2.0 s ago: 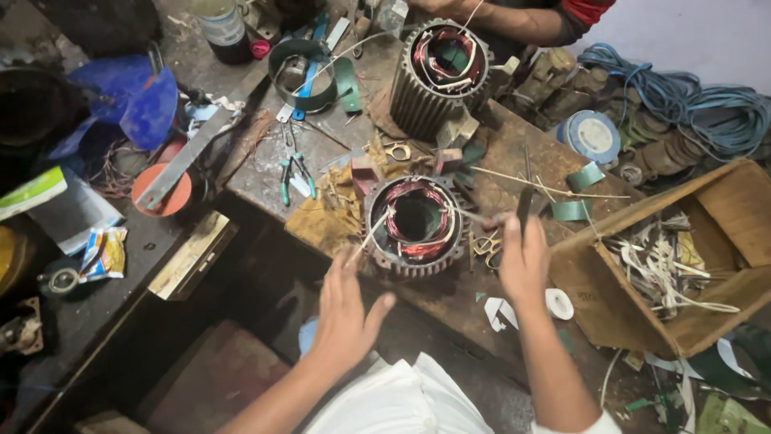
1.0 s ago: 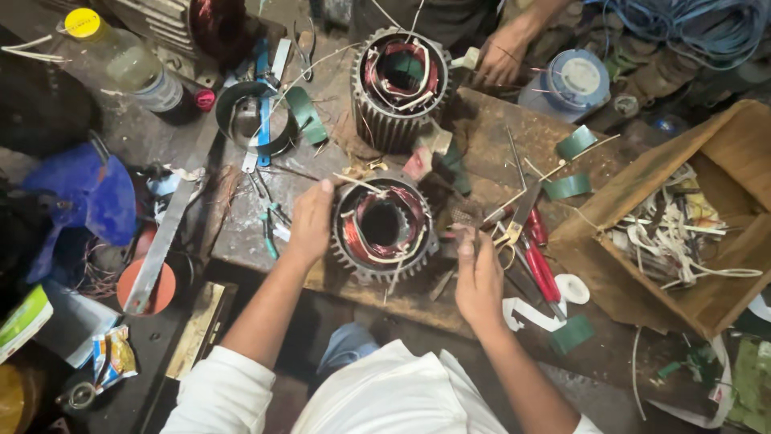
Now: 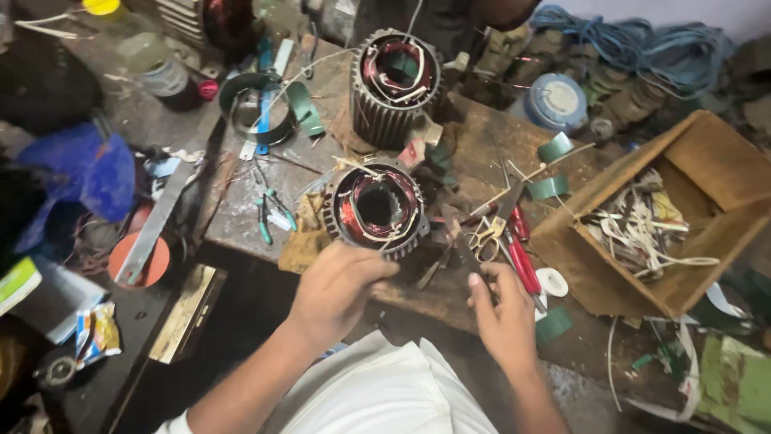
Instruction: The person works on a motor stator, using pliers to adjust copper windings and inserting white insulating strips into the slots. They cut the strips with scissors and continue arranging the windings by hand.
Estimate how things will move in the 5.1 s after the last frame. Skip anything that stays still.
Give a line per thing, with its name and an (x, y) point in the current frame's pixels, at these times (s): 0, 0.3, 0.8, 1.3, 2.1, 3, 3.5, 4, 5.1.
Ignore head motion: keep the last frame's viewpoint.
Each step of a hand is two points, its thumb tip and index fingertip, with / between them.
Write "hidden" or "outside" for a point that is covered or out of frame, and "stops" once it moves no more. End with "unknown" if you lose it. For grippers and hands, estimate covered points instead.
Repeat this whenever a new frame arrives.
dark flat scraper blade: (469, 258) (381, 303) (376, 318) (416, 293) (386, 298) (383, 322) (387, 303) (378, 324) (383, 333)
left hand: (376, 281)/(384, 266) (347, 306)/(358, 306) (364, 341)/(367, 336) (343, 338)/(346, 317) (356, 373)/(365, 355) (347, 372)/(350, 347) (356, 367)/(355, 357) (352, 378)/(357, 355) (360, 376)/(366, 348)
right hand: (474, 277)/(481, 269) (404, 313)/(408, 303) (394, 319)/(401, 313) (421, 311)/(424, 303) (400, 332)/(397, 316) (395, 332)/(399, 327) (396, 327)/(399, 320) (394, 336)/(397, 325) (406, 336)/(400, 316)

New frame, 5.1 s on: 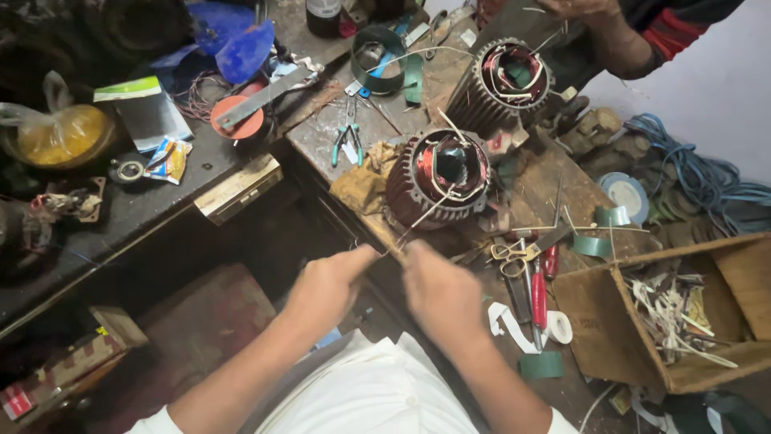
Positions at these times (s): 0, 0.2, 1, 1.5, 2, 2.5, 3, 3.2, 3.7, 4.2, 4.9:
dark flat scraper blade: (396, 247) (401, 231) (406, 256) (381, 260) (377, 271) (406, 238) (401, 255) (376, 268) (438, 236) (399, 252) (461, 240)
left hand: (356, 279)/(373, 258) (351, 276)/(362, 260) (374, 269)/(378, 266) (356, 276)/(361, 265) (364, 278)/(364, 273) (353, 281)/(363, 264) (351, 289)/(356, 276) (348, 288)/(353, 275) (367, 285)/(373, 271) (349, 286)/(355, 273) (368, 277)/(365, 273)
right hand: (415, 258)/(418, 242) (407, 260)/(411, 252) (414, 261)/(417, 250) (395, 268)/(399, 260) (390, 281)/(393, 269) (406, 268)/(410, 261) (392, 276)/(401, 274) (384, 276)/(394, 275) (429, 258)/(430, 256) (393, 275)/(401, 273) (459, 252)/(459, 243)

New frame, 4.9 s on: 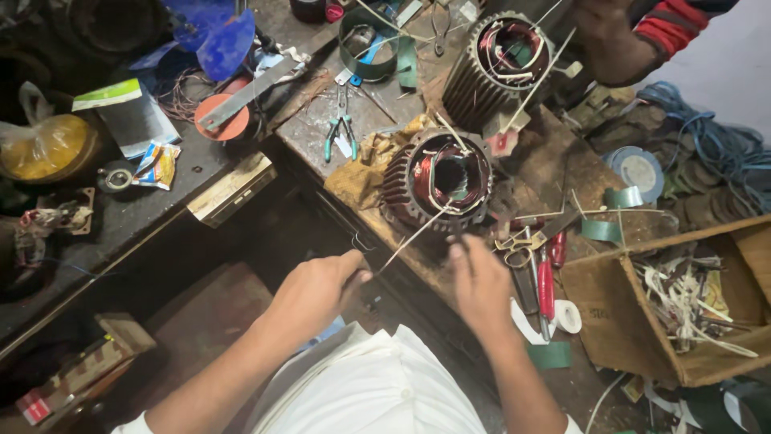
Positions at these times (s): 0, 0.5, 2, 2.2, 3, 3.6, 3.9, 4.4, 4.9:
dark flat scraper blade: (458, 235) (395, 250) (397, 253) (394, 254) (392, 258) (465, 282) (497, 278) (491, 288) (491, 288)
left hand: (361, 279)/(358, 275) (351, 279)/(352, 268) (347, 286)/(356, 269) (347, 290)/(352, 278) (343, 284)/(352, 265) (343, 293)/(348, 278) (403, 217)/(410, 239) (432, 107)/(439, 108) (421, 139)/(438, 119)
right hand: (456, 248)/(456, 238) (404, 265)/(411, 262) (392, 274)/(399, 270) (389, 276)/(395, 271) (388, 275)/(399, 276) (464, 290)/(471, 282) (494, 275)/(509, 273) (464, 233)/(498, 230) (478, 202)/(512, 193)

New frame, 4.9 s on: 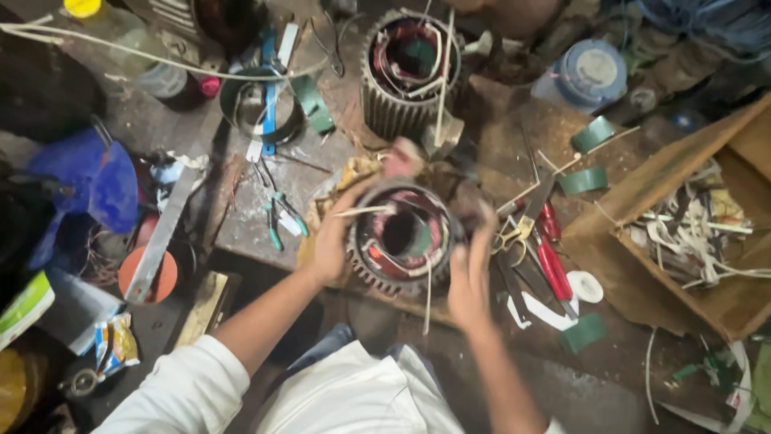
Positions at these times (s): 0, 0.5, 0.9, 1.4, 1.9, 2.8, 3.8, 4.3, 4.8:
left hand: (368, 217)/(377, 177) (369, 243)/(349, 206) (342, 285)/(329, 263) (375, 297)/(379, 276) (369, 283)/(374, 276) (372, 276)/(381, 272) (385, 272)/(391, 270) (396, 268)/(403, 265) (394, 270)/(399, 268)
right hand: (459, 245)/(489, 212) (470, 193)/(479, 155) (531, 289)/(498, 306) (448, 294)/(439, 288) (364, 301)/(369, 289) (339, 303)/(351, 287) (385, 278)/(388, 271) (392, 277)/(408, 271) (401, 296)/(412, 291)

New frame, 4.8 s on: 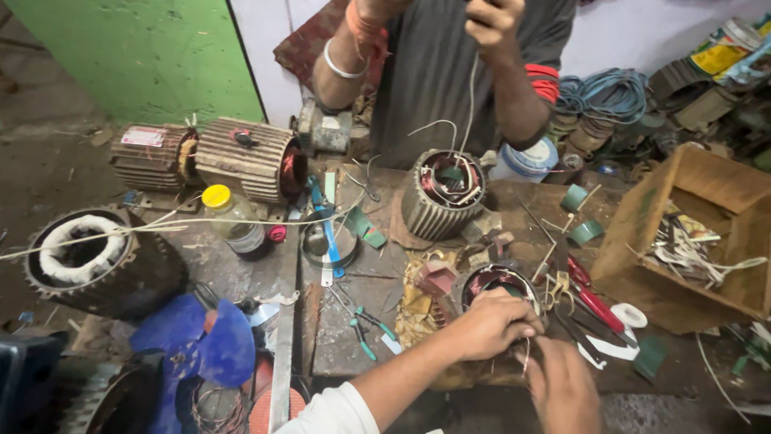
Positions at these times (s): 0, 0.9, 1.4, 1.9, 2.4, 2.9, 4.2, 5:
red-handled pliers: (601, 311) (601, 311) (601, 311) (593, 305) (636, 332) (555, 372) (538, 366) (543, 381)
left hand: (535, 333)/(538, 330) (534, 342)/(537, 340) (537, 344)/(545, 338) (553, 355)/(564, 362) (551, 372)/(536, 371) (569, 375)/(554, 367) (544, 383)/(533, 367) (466, 363)/(472, 348)
right hand: (536, 358)/(540, 351) (544, 383)/(551, 370) (549, 372)/(543, 369) (610, 314)/(624, 302) (692, 349)/(665, 348) (619, 403)/(595, 379) (592, 404)/(573, 379) (550, 406)/(545, 394)

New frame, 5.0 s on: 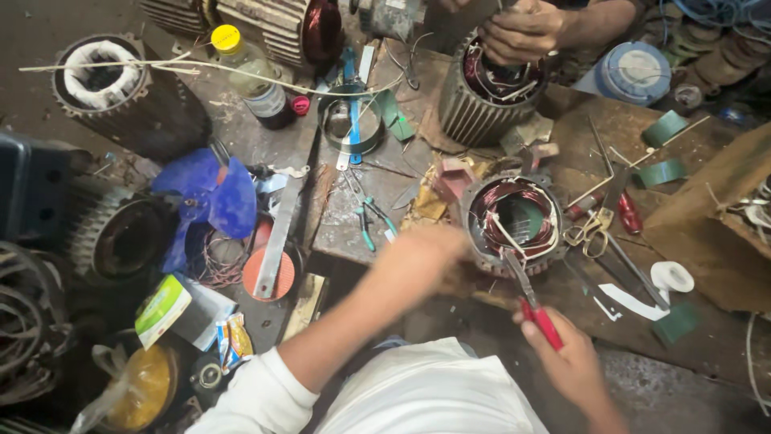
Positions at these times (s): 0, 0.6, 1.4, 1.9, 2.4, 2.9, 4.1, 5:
red-handled pliers: (534, 307) (566, 348) (562, 312) (542, 319) (546, 323) (546, 333) (557, 313) (559, 325)
left hand: (443, 262)/(454, 250) (517, 260)/(509, 241) (553, 251)/(540, 237) (556, 243)/(536, 237) (556, 245)/(539, 239) (551, 236)/(539, 232) (553, 239)/(539, 236) (551, 246)/(534, 238)
right hand: (526, 328)/(526, 317) (544, 366)/(558, 373) (542, 334)/(554, 334) (519, 356)/(535, 311) (519, 342)/(527, 314) (540, 335)/(530, 334) (529, 334)/(538, 329) (549, 335)/(535, 335)

